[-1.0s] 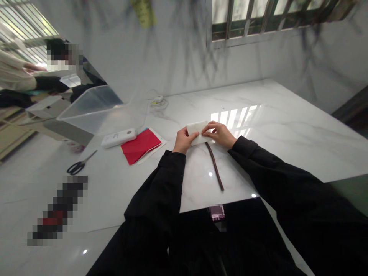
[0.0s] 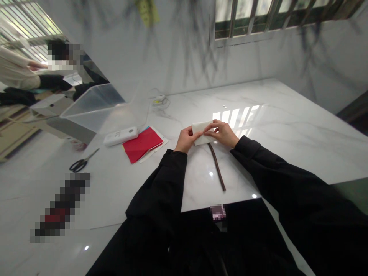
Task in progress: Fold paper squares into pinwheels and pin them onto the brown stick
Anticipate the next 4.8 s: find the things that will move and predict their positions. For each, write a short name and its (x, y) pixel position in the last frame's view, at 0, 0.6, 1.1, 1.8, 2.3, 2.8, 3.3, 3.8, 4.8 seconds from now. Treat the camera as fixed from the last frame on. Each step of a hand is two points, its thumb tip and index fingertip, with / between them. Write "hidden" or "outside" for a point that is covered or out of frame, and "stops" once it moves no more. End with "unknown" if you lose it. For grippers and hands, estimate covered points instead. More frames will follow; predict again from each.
white paper square: (201, 132) (204, 131) (204, 132) (220, 117) (222, 126) (221, 127) stops
brown stick: (216, 163) (216, 163) (216, 163) (216, 163) (203, 134) (198, 149) (198, 152) (198, 153) (197, 157)
left hand: (205, 132)/(203, 127) (205, 131)/(203, 126) (205, 132)/(204, 127) (203, 128)/(201, 127) (205, 134)/(202, 125) (210, 132)/(210, 129) (211, 137)/(211, 133) stops
right hand: (204, 133)/(204, 132) (203, 132)/(204, 117) (204, 132)/(206, 123) (220, 119)/(219, 116) (222, 127)/(219, 124) (221, 127)/(221, 126) (220, 129)/(220, 128) stops

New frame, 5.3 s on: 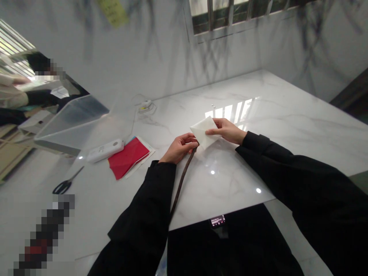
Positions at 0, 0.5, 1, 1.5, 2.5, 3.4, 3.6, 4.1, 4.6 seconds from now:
white paper square: (205, 133) (209, 128) (199, 120) (193, 118) stops
brown stick: (183, 174) (185, 171) (183, 165) stops
small metal pin: hidden hidden (199, 120) (193, 118) stops
left hand: (199, 145)/(200, 138) (200, 146)/(200, 139) (193, 140)/(192, 133) (189, 138)/(185, 133) (188, 137)/(183, 132) (187, 138)/(180, 132) (187, 138)/(181, 132) (189, 138)/(183, 131) (190, 138)/(185, 131)
right hand: (206, 133)/(203, 129) (210, 129)/(207, 123) (209, 122)/(209, 115) (214, 127)/(212, 110) (203, 144)/(196, 147) (206, 143)/(198, 144) (207, 139)/(202, 130) stops

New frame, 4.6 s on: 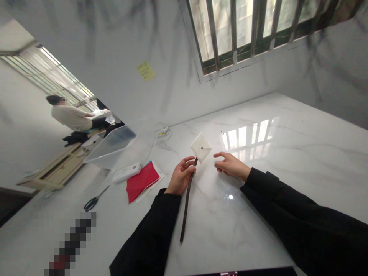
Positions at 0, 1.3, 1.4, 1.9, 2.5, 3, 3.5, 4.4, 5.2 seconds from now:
right hand: (217, 166)/(212, 158) (224, 159)/(219, 153) (224, 159)/(219, 153) (224, 159)/(218, 152) (224, 158)/(222, 140) (227, 159)/(224, 157) (219, 171)/(213, 169) (227, 163)/(224, 168) (226, 156)/(223, 145)

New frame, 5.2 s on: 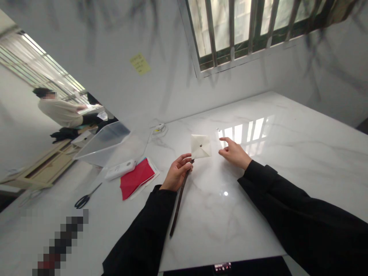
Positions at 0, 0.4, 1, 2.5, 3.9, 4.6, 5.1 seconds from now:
white paper square: (201, 146) (199, 144) (198, 144) (199, 143) (188, 139) (187, 147) (183, 152)
brown stick: (181, 195) (181, 193) (182, 192) (184, 193) (193, 189) (205, 199) (205, 203)
small metal pin: (201, 146) (199, 144) (198, 143) (199, 143) (187, 138) (187, 146) (183, 152)
left hand: (194, 165)/(191, 156) (193, 164)/(191, 155) (192, 163)/(189, 154) (194, 162)/(191, 154) (191, 160)/(189, 151) (185, 155)/(186, 150) (181, 151)/(185, 146)
right hand: (221, 153)/(218, 142) (213, 176)/(209, 178) (207, 174)/(203, 176) (213, 156)/(214, 147) (202, 166)/(202, 170) (193, 180)/(199, 183) (192, 188)/(198, 190)

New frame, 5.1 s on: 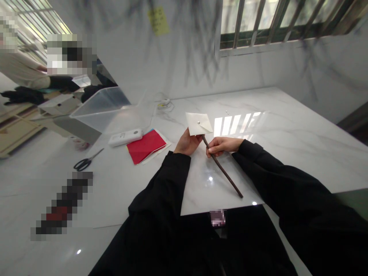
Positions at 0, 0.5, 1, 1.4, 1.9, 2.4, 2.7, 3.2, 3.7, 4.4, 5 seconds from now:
white paper square: (199, 123) (197, 127) (202, 129) (203, 130) (205, 127) (207, 127) (204, 128) (203, 130) (204, 131) (193, 127) (192, 126)
brown stick: (220, 166) (220, 164) (220, 170) (217, 173) (207, 167) stops
small metal pin: (199, 123) (197, 127) (202, 128) (202, 130) (205, 127) (207, 126) (205, 128) (204, 130) hidden hidden hidden
left hand: (196, 123)/(199, 120) (195, 123)/(199, 123) (201, 126)/(205, 123) (201, 126)/(205, 125) (200, 127)/(197, 126) (193, 123)/(191, 121) (204, 126)/(202, 124) (205, 130)/(202, 127) (208, 131)/(205, 127) (195, 127)/(192, 125) (193, 126)/(190, 124)
right hand: (208, 153)/(209, 158) (204, 134)/(204, 138) (207, 131)/(205, 131) (207, 132)/(206, 132) (209, 129)/(209, 129) (211, 127)/(212, 128) (209, 128)/(210, 129) (209, 130)/(211, 120) (205, 132)/(205, 131) (212, 130)/(212, 132) (212, 136)/(210, 138)

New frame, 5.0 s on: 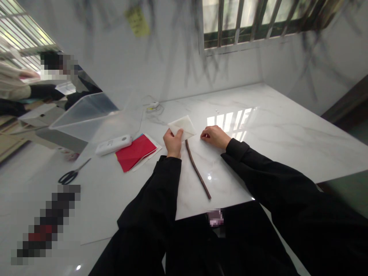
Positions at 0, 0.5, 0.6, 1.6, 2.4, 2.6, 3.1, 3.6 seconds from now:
white paper square: (182, 129) (180, 130) (179, 130) (193, 128) (196, 127) stops
left hand: (182, 129)/(180, 127) (180, 129)/(178, 127) (180, 129)/(178, 128) (195, 134)/(191, 130) (189, 132)/(181, 128) (187, 132)/(184, 133) (187, 135)/(186, 125) (185, 131)/(184, 123)
right hand: (203, 137)/(202, 139) (212, 122)/(208, 121) (216, 116)/(213, 114) (197, 134)/(202, 117) (210, 127)/(209, 123) (209, 130)/(203, 127) (205, 129)/(201, 117) (207, 123)/(204, 117)

